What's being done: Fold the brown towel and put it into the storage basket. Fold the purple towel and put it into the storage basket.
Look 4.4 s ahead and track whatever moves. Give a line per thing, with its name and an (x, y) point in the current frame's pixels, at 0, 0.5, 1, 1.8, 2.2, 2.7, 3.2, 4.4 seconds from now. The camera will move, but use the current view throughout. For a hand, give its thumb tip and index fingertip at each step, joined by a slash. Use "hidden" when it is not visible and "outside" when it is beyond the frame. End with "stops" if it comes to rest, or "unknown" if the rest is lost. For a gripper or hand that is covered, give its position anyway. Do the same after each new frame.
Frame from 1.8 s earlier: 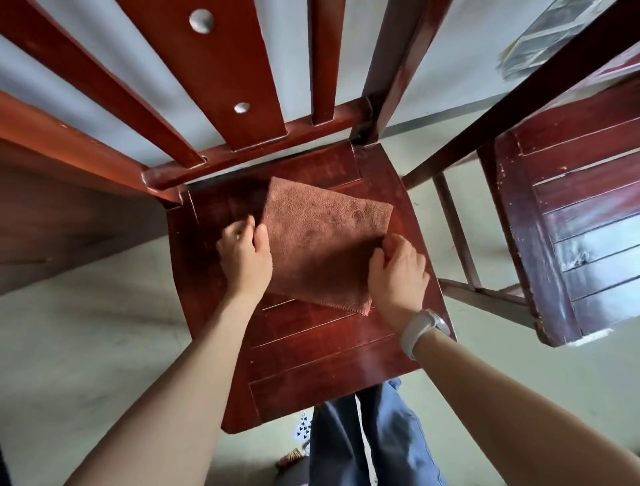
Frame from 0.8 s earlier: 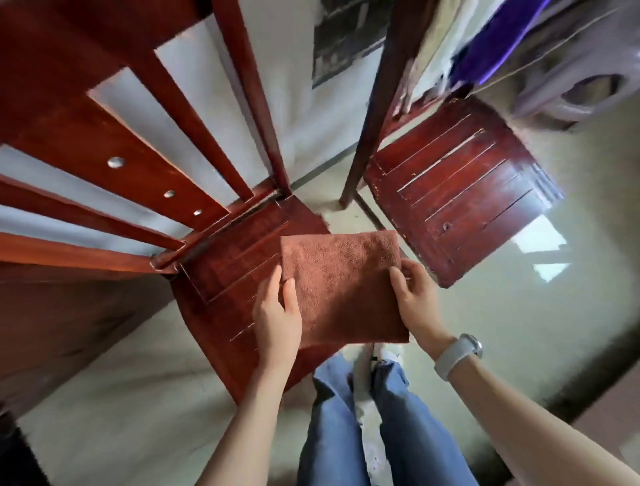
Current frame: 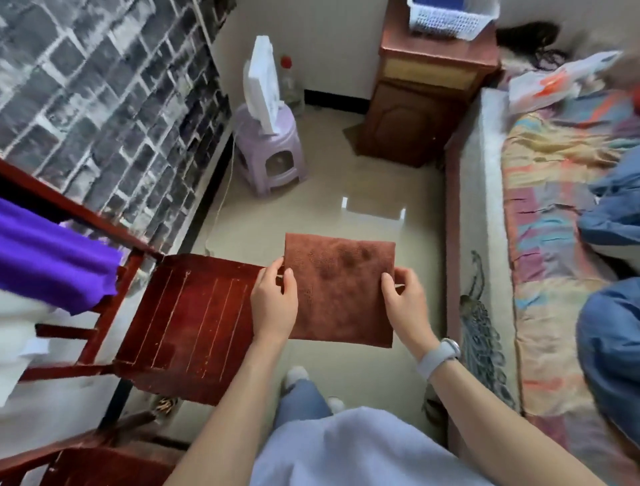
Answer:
brown towel: (339, 290) (405, 107) (461, 6) (441, 3) (436, 3) (436, 3) (436, 3) hidden
left hand: (288, 266)/(283, 254) (369, 78)/(366, 74) outside outside outside outside outside (267, 328)/(248, 339)
right hand: (385, 271)/(384, 269) (447, 89)/(446, 93) outside outside (442, 5)/outside outside outside (249, 257)/(248, 273)

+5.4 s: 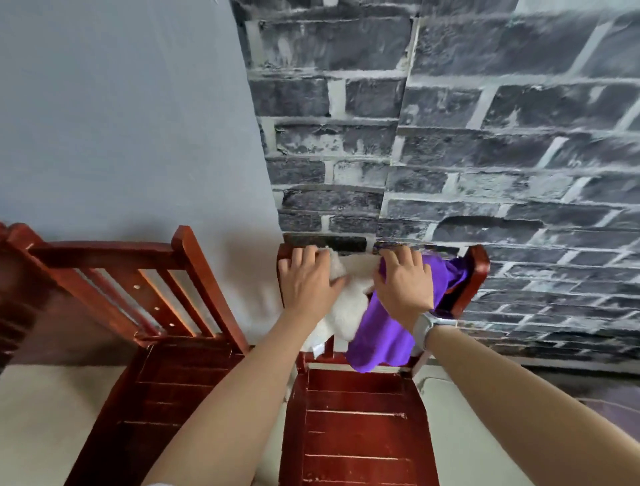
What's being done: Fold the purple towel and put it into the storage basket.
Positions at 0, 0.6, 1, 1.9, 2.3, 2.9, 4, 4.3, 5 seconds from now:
purple towel: (395, 316) (410, 283) (514, 184) (481, 250) (517, 204) (482, 337) (439, 427) outside (386, 424)
left hand: (345, 274)/(326, 251) (344, 271)/(328, 255) (476, 79)/(465, 59) outside outside outside/(623, 243) (331, 398)/(343, 376) (337, 443)/(343, 438) (318, 398)/(305, 393)
right hand: (380, 269)/(385, 256) (471, 172)/(463, 169) outside (535, 255)/(535, 230) outside outside outside outside (524, 452)/(509, 437)

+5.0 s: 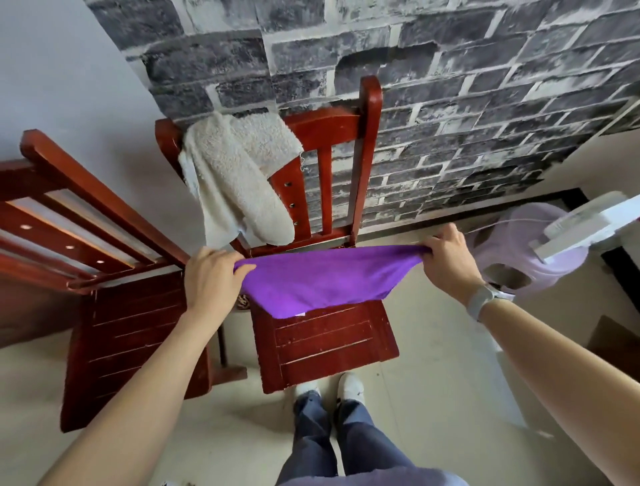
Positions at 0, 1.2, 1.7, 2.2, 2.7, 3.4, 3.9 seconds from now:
purple towel: (328, 279) (326, 313) (325, 315) (321, 316) (323, 324) stops
left hand: (249, 266)/(237, 266) (280, 330)/(281, 321) (278, 276)/(274, 262) (280, 313)/(287, 312) (266, 291)/(265, 293) (269, 286)/(270, 283) (260, 294)/(259, 290)
right hand: (428, 253)/(418, 248) (380, 319)/(372, 312) (366, 261)/(365, 251) (363, 293)/(359, 293) (359, 272)/(357, 270) (349, 275)/(348, 275) (374, 280)/(371, 278)

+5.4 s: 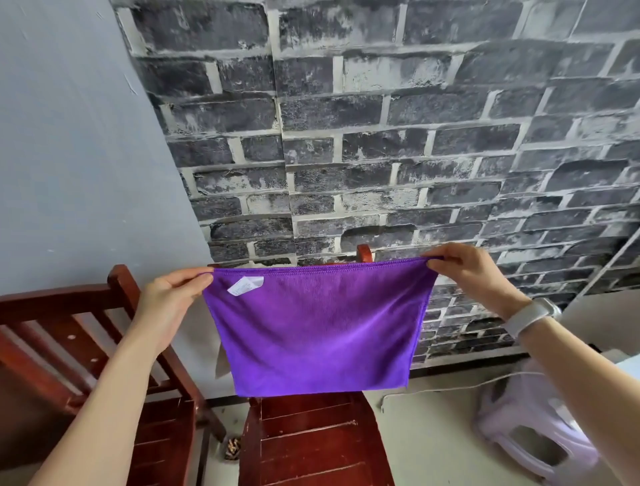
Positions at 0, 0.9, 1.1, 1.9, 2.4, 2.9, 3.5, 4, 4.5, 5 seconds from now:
purple towel: (320, 329) (316, 348) (312, 341) (302, 375) (302, 395) (313, 482) (310, 455) (311, 447) (311, 440) (311, 440)
left hand: (210, 278)/(215, 271) (215, 314)/(219, 311) (215, 311)/(219, 307) (215, 347)/(222, 346) (220, 424)/(223, 420) outside outside/(247, 482) (248, 420)/(251, 417) (247, 411)/(247, 409) (248, 412)/(252, 411)
right hand: (426, 264)/(420, 254) (406, 290)/(404, 289) (397, 289)/(395, 288) (373, 322)/(372, 322) (382, 393)/(380, 391) outside (379, 463)/(379, 462) (363, 400)/(363, 399) (366, 395)/(366, 393) (362, 395)/(364, 395)

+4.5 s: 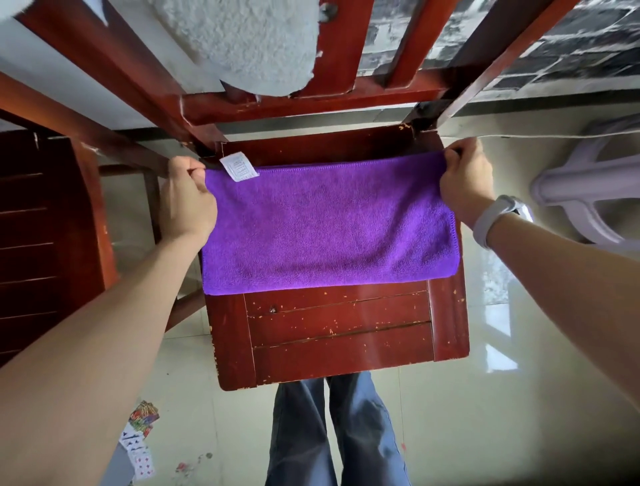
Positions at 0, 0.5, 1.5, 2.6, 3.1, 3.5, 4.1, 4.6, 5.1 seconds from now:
purple towel: (330, 225) (329, 223) (321, 223) (324, 217) (325, 216) (324, 216) (323, 220) (360, 263) (301, 264)
left hand: (190, 170)/(192, 164) (196, 168)/(207, 165) (271, 168)/(275, 162) (261, 156)/(263, 147) (282, 195)/(273, 159) (317, 229)/(313, 189) (334, 260)/(324, 220) (331, 287)/(337, 273) (300, 301)/(283, 288)
right hand: (454, 151)/(452, 147) (442, 149)/(441, 149) (341, 167)/(338, 162) (349, 148)/(341, 137) (372, 189)/(368, 157) (443, 200)/(448, 203) (439, 213)/(446, 206) (442, 249)/(451, 246) (307, 211)/(296, 194)

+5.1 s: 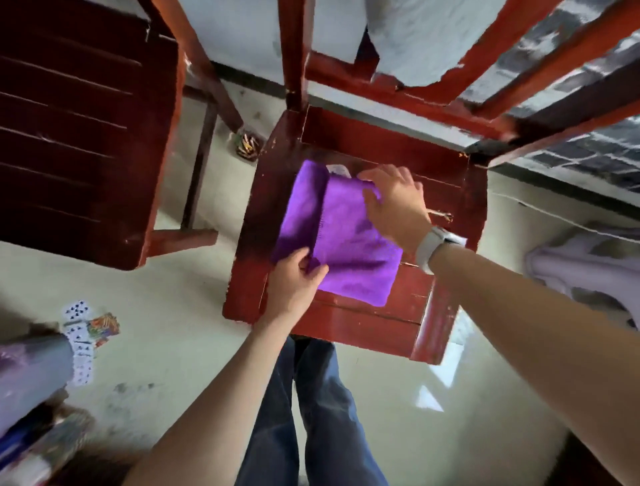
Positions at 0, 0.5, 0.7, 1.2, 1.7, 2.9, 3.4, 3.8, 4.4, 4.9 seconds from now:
purple towel: (340, 233) (337, 229) (335, 228) (329, 230) (335, 223) (391, 231) (387, 234) (446, 321) outside outside
left hand: (327, 263)/(312, 248) (302, 256)/(308, 241) (289, 256)/(287, 241) (271, 246)/(264, 256) (285, 251)/(292, 222) (335, 201)/(333, 177) (363, 191)/(364, 191) (409, 275)/(410, 240) outside outside
right hand: (366, 189)/(360, 173) (331, 180)/(323, 164) (326, 172)/(336, 175) (304, 163)/(310, 153) (349, 230)/(340, 203) (448, 243)/(465, 242) (425, 255)/(426, 261) (503, 354)/(511, 349) outside outside

